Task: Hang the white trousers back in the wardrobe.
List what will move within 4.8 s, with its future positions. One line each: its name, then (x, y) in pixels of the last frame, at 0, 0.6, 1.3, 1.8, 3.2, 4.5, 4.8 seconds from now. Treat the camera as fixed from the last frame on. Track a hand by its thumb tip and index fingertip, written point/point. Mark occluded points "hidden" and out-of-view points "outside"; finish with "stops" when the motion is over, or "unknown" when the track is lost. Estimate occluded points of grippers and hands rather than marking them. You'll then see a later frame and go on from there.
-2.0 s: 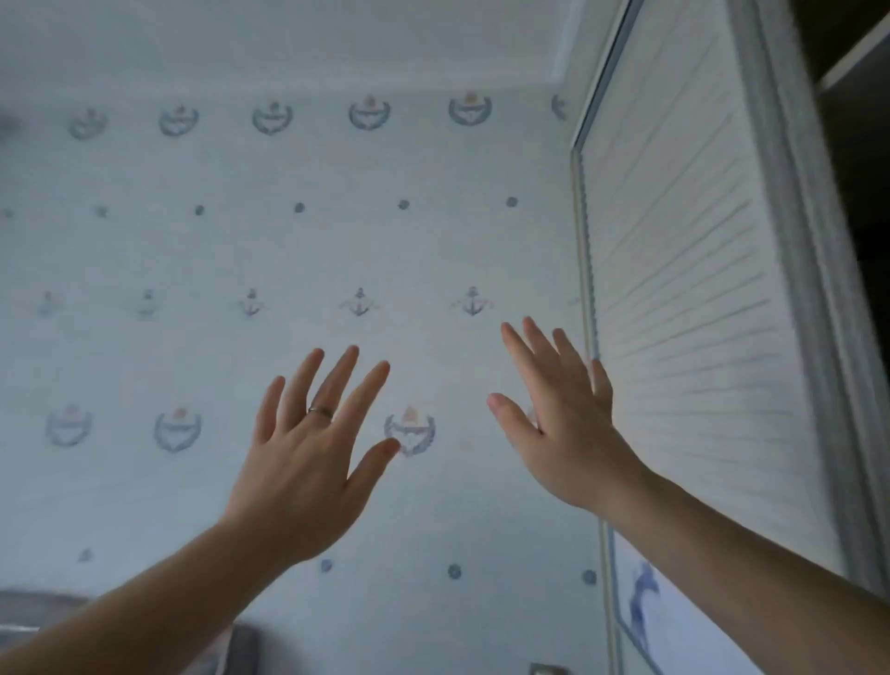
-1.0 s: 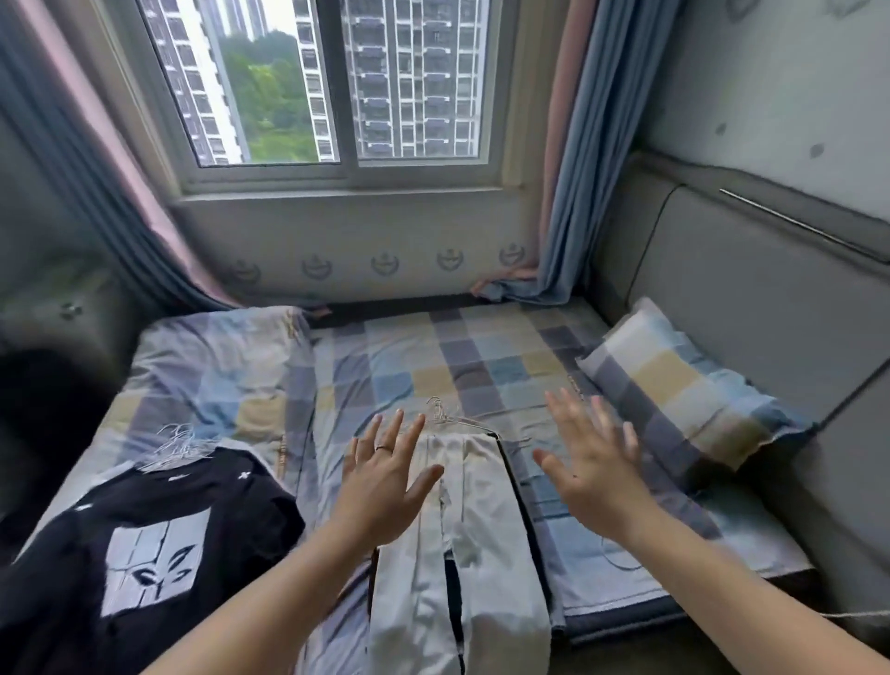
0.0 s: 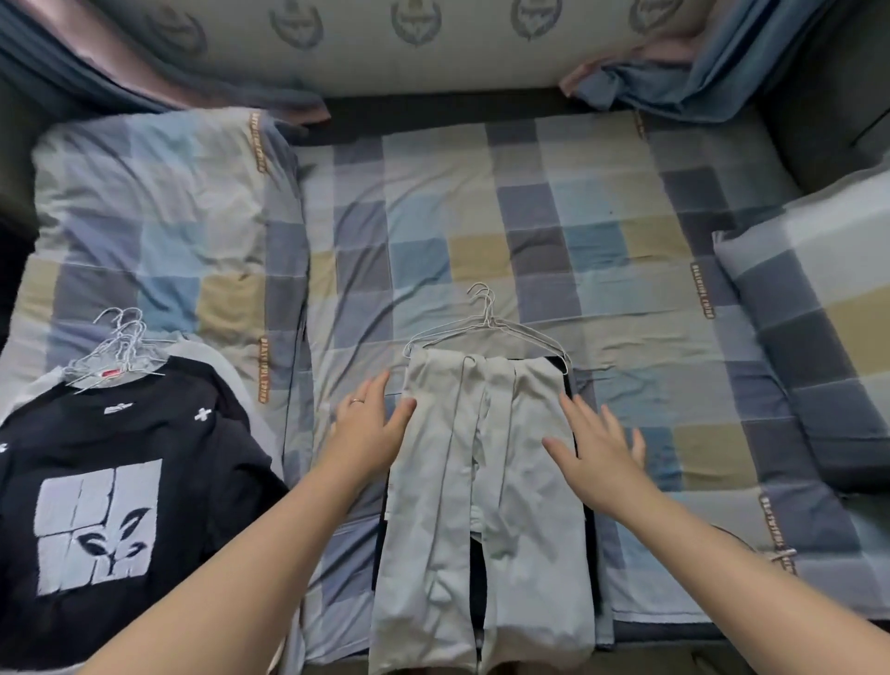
white trousers on a wire hanger: (484, 494) (488, 462) (491, 457) (506, 547) outside hidden hidden
left hand: (412, 396)/(386, 369) (421, 364)/(403, 354) (406, 316)/(400, 334) (357, 384)/(350, 417) unknown
right hand: (548, 432)/(562, 389) (531, 373)/(549, 357) (599, 335)/(597, 335) (705, 440)/(699, 429) unknown

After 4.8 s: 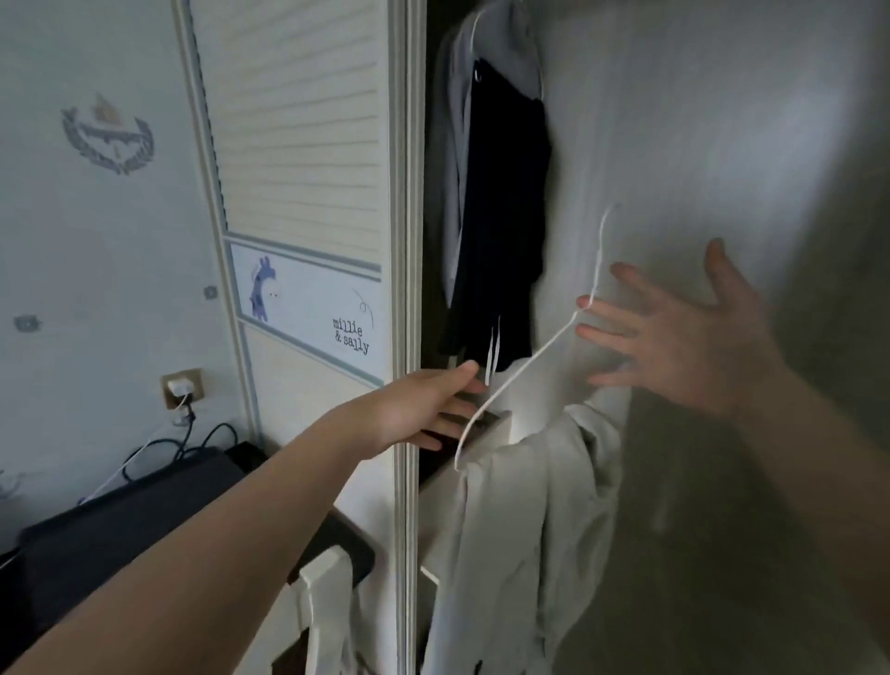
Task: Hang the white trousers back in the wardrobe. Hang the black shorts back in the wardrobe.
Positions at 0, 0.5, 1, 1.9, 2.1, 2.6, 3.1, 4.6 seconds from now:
white trousers on a wire hanger: (526, 543) (513, 310) (574, 174) (548, 130) (549, 132) (537, 130) (506, 143) hidden
left hand: (473, 359)/(490, 389) (480, 178)/(501, 197) (525, 21)/(538, 43) (535, 18)/(541, 25) (529, 30)/(545, 4) (514, 27)/(531, 6) (483, 59)/(492, 45) unknown
right hand: (704, 240)/(608, 267) (695, 41)/(615, 98) outside outside outside outside outside outside

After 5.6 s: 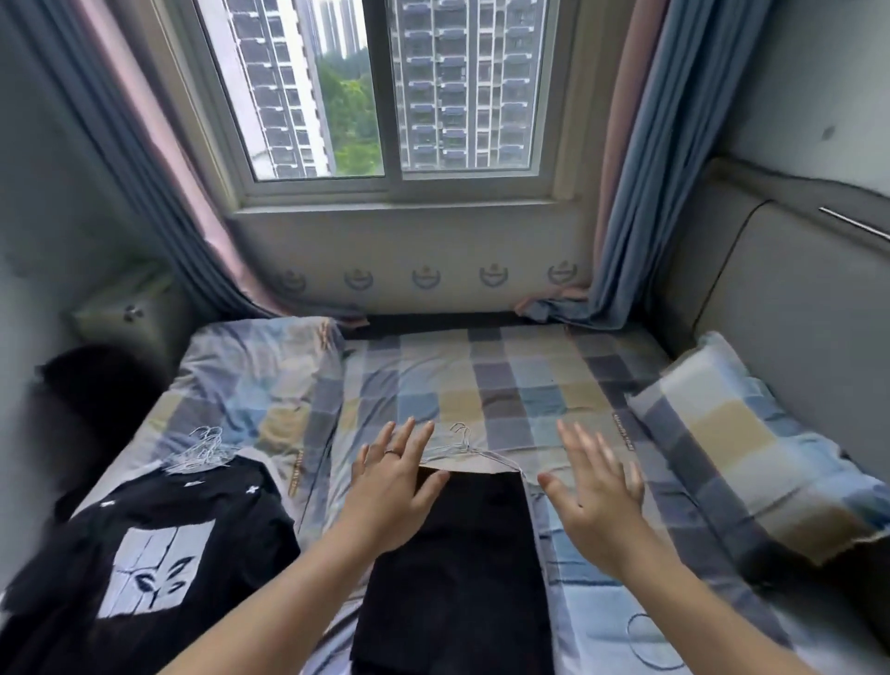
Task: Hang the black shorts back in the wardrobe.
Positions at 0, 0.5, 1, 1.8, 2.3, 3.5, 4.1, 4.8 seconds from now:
black shorts on a wire hanger: (456, 578) (456, 578) (456, 578) (464, 550) (461, 535) (481, 314) (502, 317) outside
left hand: (444, 465)/(430, 417) (422, 426)/(405, 401) (404, 456)/(394, 443) (417, 462)/(415, 465) (410, 438)/(403, 445) (375, 223)/(374, 235) (459, 140)/(462, 151) unknown
right hand: (549, 471)/(559, 417) (532, 437)/(542, 409) (506, 469)/(517, 452) (507, 473)/(516, 472) (515, 448)/(523, 456) (633, 241)/(626, 240) (743, 129)/(746, 144) unknown

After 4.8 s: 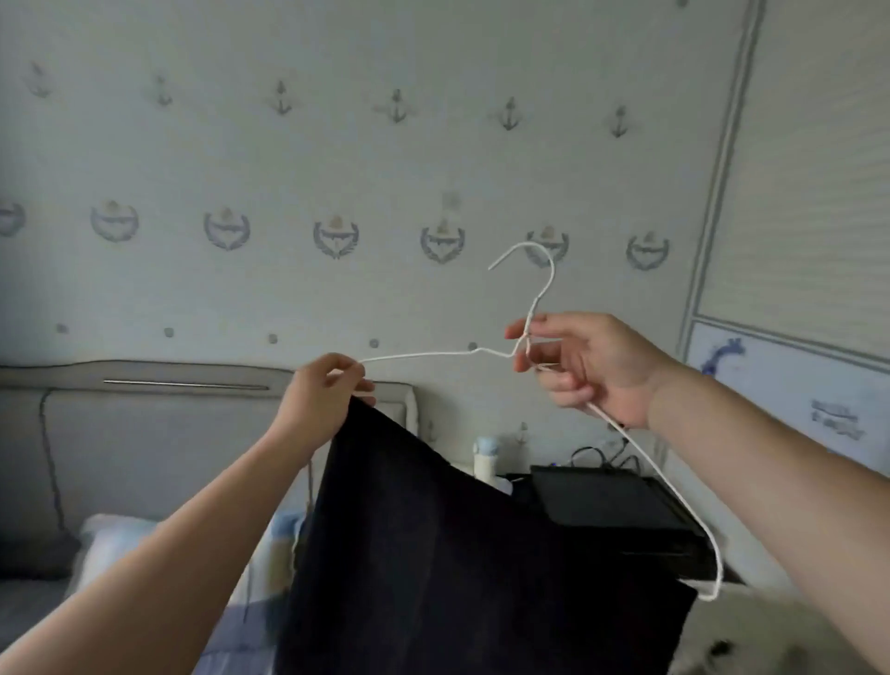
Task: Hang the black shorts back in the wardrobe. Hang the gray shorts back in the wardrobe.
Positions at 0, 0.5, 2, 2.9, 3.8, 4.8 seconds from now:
black shorts on a wire hanger: (466, 571) outside outside outside outside outside
left hand: (360, 370)/(363, 380) (815, 359)/(799, 360) outside outside outside outside
right hand: (529, 336)/(509, 340) outside outside outside outside outside

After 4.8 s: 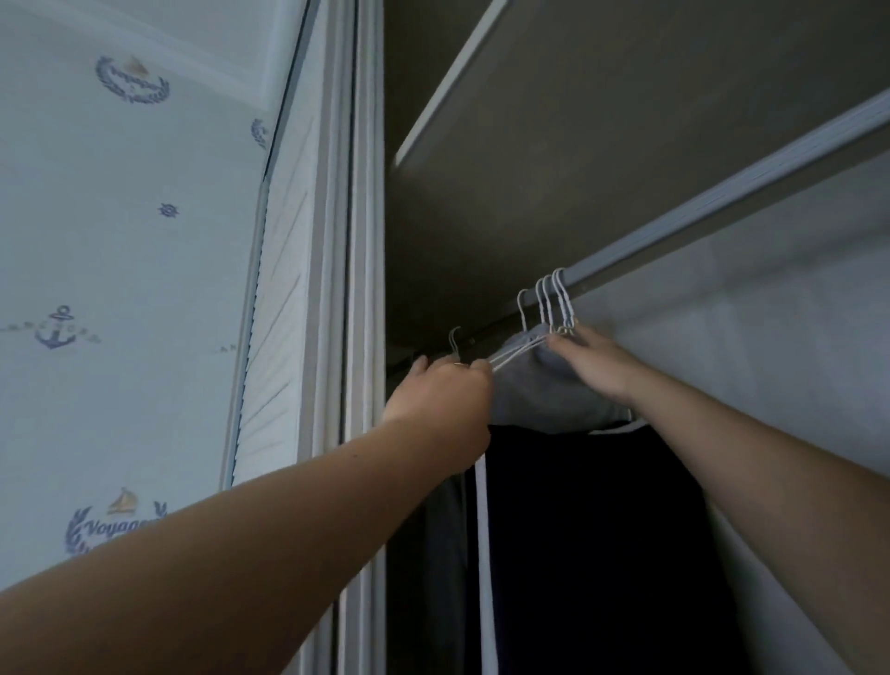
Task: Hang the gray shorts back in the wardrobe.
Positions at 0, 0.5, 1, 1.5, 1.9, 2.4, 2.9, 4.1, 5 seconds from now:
black shorts on a wire hanger: (598, 550) (360, 624) stops
left hand: (477, 420)/(490, 367) outside unknown
right hand: (547, 328)/(554, 327) outside unknown

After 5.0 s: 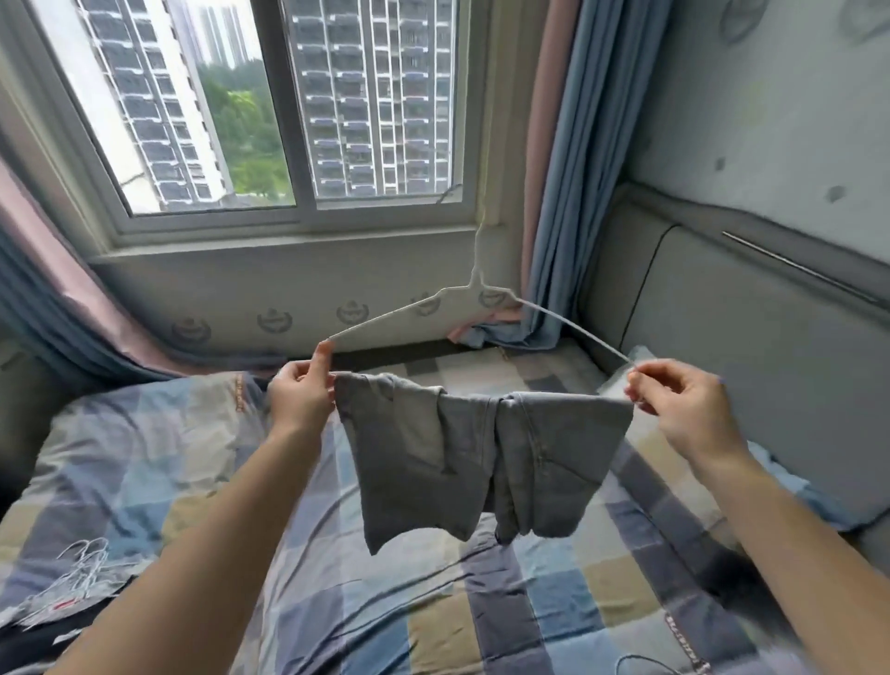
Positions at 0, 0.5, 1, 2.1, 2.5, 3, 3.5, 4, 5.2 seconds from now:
gray shorts on a wire hanger: (473, 452) (521, 566) outside hidden hidden hidden hidden hidden hidden
left hand: (325, 339)/(331, 368) (440, 289)/(428, 332) (884, 507)/(852, 546) unknown
right hand: (633, 376)/(627, 379) (720, 366)/(726, 382) unknown

